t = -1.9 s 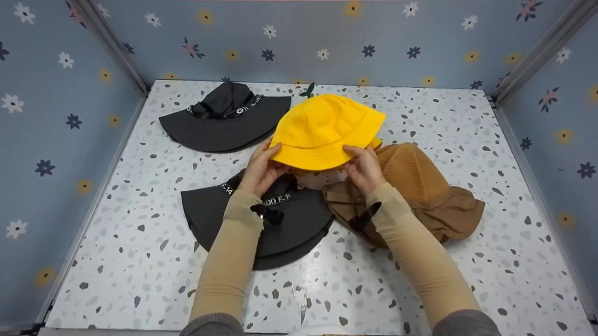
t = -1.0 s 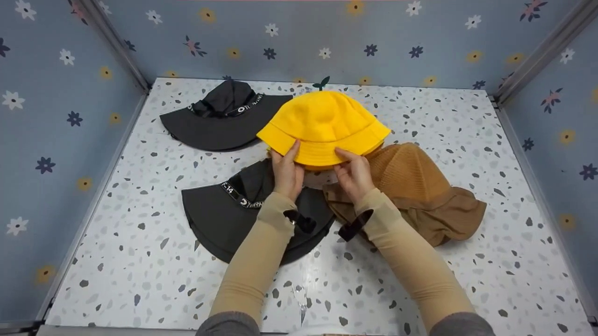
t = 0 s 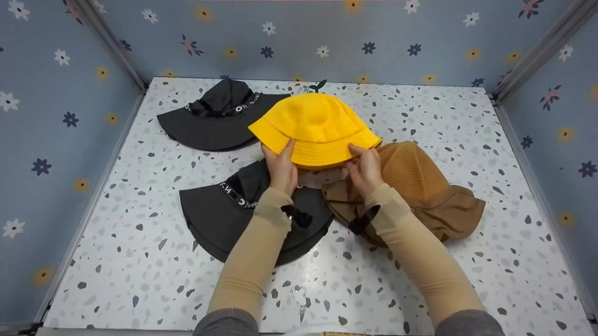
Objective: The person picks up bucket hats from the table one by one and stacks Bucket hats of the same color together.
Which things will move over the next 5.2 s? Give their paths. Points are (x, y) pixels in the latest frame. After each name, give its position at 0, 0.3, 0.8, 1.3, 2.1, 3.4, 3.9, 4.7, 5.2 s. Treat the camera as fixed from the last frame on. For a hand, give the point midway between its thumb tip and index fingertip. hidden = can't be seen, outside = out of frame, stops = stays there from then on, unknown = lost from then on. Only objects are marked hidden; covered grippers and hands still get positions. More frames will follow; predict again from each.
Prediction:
yellow bucket hat: (315, 129) (316, 129) (321, 132) (323, 135) stops
left hand: (271, 131) (271, 130) (275, 133) (270, 139) (271, 143) (280, 139) (287, 143) (284, 149) (266, 140)
right hand: (346, 137) (349, 135) (355, 132) (356, 135) (365, 136) (358, 131) (336, 140) unknown

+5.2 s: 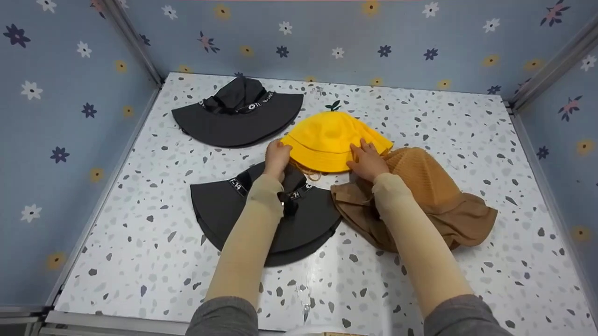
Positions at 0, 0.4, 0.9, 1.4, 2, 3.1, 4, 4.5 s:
black bucket hat with lettered band: (238, 114) (238, 114) (238, 114) (238, 114) (238, 111) (241, 119) (255, 119) (279, 112)
left hand: (278, 139) (248, 134) (237, 137) (242, 135) (244, 132) (242, 139) (255, 144) (276, 139)

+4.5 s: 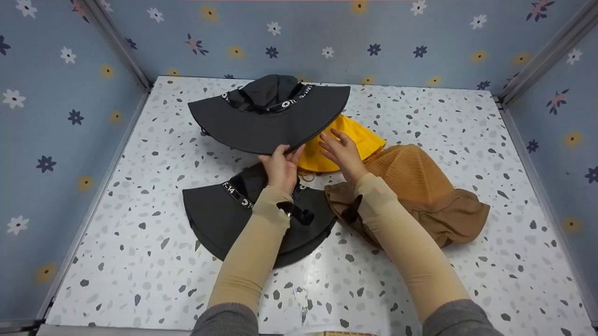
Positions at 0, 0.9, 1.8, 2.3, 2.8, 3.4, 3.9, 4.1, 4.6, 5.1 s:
black bucket hat with lettered band: (270, 114) (299, 117) (302, 122) (298, 124) (301, 129) (309, 130) (314, 137) (314, 139) (312, 143) (310, 147)
left hand: (268, 140) (282, 141) (280, 131) (278, 133) (281, 139) (282, 139) (268, 134) (262, 132) (240, 131) (233, 134)
right hand: (320, 127) (326, 124) (334, 128) (337, 128) (354, 120) (359, 124) (365, 125) stops

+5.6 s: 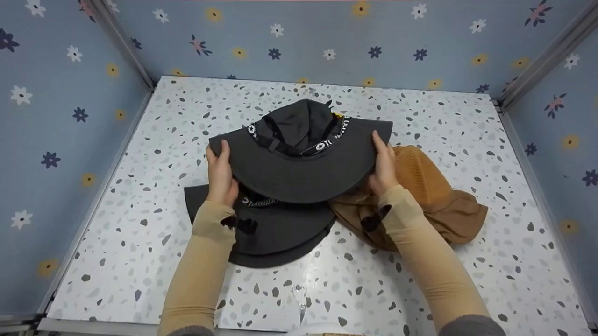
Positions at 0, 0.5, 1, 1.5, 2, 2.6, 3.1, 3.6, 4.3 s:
black bucket hat with lettered band: (301, 155) (285, 169) (276, 187) (263, 201) (260, 208) (254, 206) (250, 202) stops
left hand: (213, 134) (198, 145) (185, 162) (178, 175) (175, 182) (172, 171) (168, 165) (167, 164) (176, 171)
right hand: (368, 127) (355, 138) (343, 150) (328, 169) (318, 179) (314, 183) (312, 187) (309, 190) (306, 192)

